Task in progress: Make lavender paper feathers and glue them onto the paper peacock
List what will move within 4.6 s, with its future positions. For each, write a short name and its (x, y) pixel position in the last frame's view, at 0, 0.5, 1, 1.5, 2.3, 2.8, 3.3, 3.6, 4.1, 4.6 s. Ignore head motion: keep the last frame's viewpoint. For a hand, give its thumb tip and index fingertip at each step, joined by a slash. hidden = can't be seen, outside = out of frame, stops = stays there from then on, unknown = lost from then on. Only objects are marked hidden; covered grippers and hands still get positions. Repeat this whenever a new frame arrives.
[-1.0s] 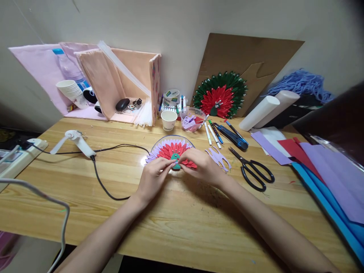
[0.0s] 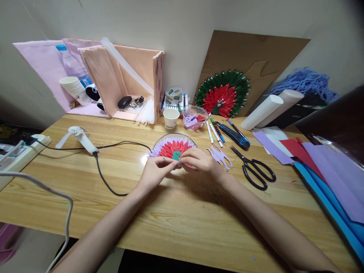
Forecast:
small lavender paper feather: (179, 162) (179, 163) (179, 164) (178, 161) (176, 160) (135, 153) (68, 167) (66, 167) (70, 166) (71, 167)
white hot glue gun: (83, 139) (83, 139) (83, 139) (83, 139) (83, 139) (83, 139) (86, 139) (87, 139) (91, 163) (88, 162)
left hand: (179, 164)/(179, 165) (180, 164)/(181, 164) (177, 165)/(180, 166) (174, 163)/(174, 163) (177, 159)/(175, 160) (137, 155)/(137, 156) (65, 168)/(70, 164) (64, 168)/(68, 166) (67, 167)/(71, 166) (68, 168)/(71, 166)
right hand: (183, 164)/(178, 165) (182, 162)/(180, 163) (183, 164)/(184, 164) (184, 163)/(188, 164) (178, 164)/(180, 161) (153, 162)/(155, 162) unknown

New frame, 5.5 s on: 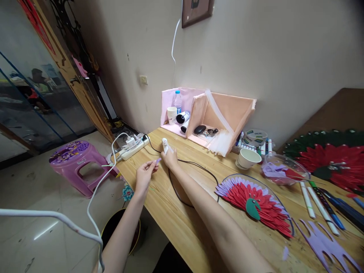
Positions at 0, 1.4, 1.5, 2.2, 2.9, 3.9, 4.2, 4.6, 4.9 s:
small lavender paper feather: (158, 161) (338, 254) (336, 255) hidden hidden hidden hidden (297, 220) (297, 220)
left hand: (158, 161)/(157, 161) (345, 254)/(344, 259) (346, 257)/(344, 259) (298, 218)/(294, 217) (301, 220)/(294, 218) (299, 220)/(290, 219) (297, 216)/(288, 217) (287, 208)/(280, 210) (285, 206)/(280, 210)
right hand: (164, 152)/(165, 149) (344, 259)/(326, 246) (343, 261)/(326, 249) (345, 238)/(356, 252) (336, 233)/(335, 237) (323, 228)/(323, 233) (321, 229)/(319, 232) (308, 225)/(304, 227) (303, 222)/(297, 223)

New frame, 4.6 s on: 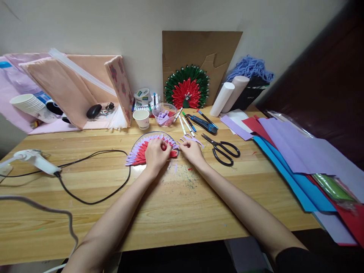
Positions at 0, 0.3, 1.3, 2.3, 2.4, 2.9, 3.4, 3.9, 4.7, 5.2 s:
left hand: (168, 145)/(166, 149) (167, 145)/(166, 149) (167, 145)/(166, 150) (168, 146)/(167, 150) (168, 145)/(167, 149) (168, 146)/(166, 150) (168, 145)/(167, 149) (169, 146)/(167, 150) (147, 144)/(148, 145) (129, 145)/(132, 149)

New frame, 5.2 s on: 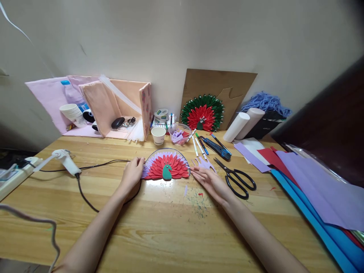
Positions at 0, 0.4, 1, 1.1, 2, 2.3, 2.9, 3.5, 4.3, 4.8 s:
red and lavender paper peacock: (166, 165) (165, 164) (167, 162) (168, 162) (166, 172) (165, 172) (165, 175) (166, 170) (182, 162) (182, 162)
left hand: (145, 158)/(146, 162) (147, 158)/(149, 162) (148, 159)/(149, 159) (149, 160)/(149, 159) (153, 161)/(153, 156) (152, 160)/(153, 157) (151, 159)/(151, 161) (144, 155)/(146, 154) (181, 156)/(186, 152) (205, 163)/(204, 160)
right hand: (199, 169)/(196, 168) (195, 175)/(195, 169) (193, 176)/(194, 171) (193, 175)/(194, 172) (191, 179)/(191, 179) (191, 179)/(191, 179) (190, 180)/(190, 180) (191, 178)/(191, 178) (240, 171)/(240, 174) (234, 179)/(235, 174)

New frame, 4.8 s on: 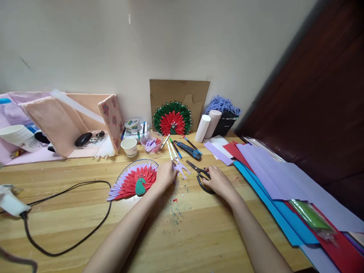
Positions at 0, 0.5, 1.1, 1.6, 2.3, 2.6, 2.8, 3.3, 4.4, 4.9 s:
lavender paper scrap with cutouts: (181, 168) (153, 142) stops
small lavender paper sheet: (218, 153) (218, 153) (213, 149) (206, 148) (204, 155) (189, 159) (186, 159) (188, 168) (194, 174) (192, 175)
white paper sheet: (222, 146) (222, 146) (222, 146) (208, 143) (206, 150) stops
left hand: (177, 169)/(177, 166) (150, 134)/(150, 131) (156, 139)/(159, 137) (181, 160)/(184, 161) (193, 172)/(195, 171) (193, 162)/(196, 164) (186, 158)/(188, 165) (186, 165)/(187, 169) (195, 172)/(194, 179) (194, 173)/(193, 181)
right hand: (204, 179)/(206, 174) (203, 179)/(205, 175) (212, 162)/(212, 161) (217, 157)/(213, 156) (216, 160)/(213, 159) (202, 167)/(201, 165) (191, 176)/(190, 172) (211, 156)/(209, 156) (222, 147)/(228, 149) (224, 151)/(230, 150)

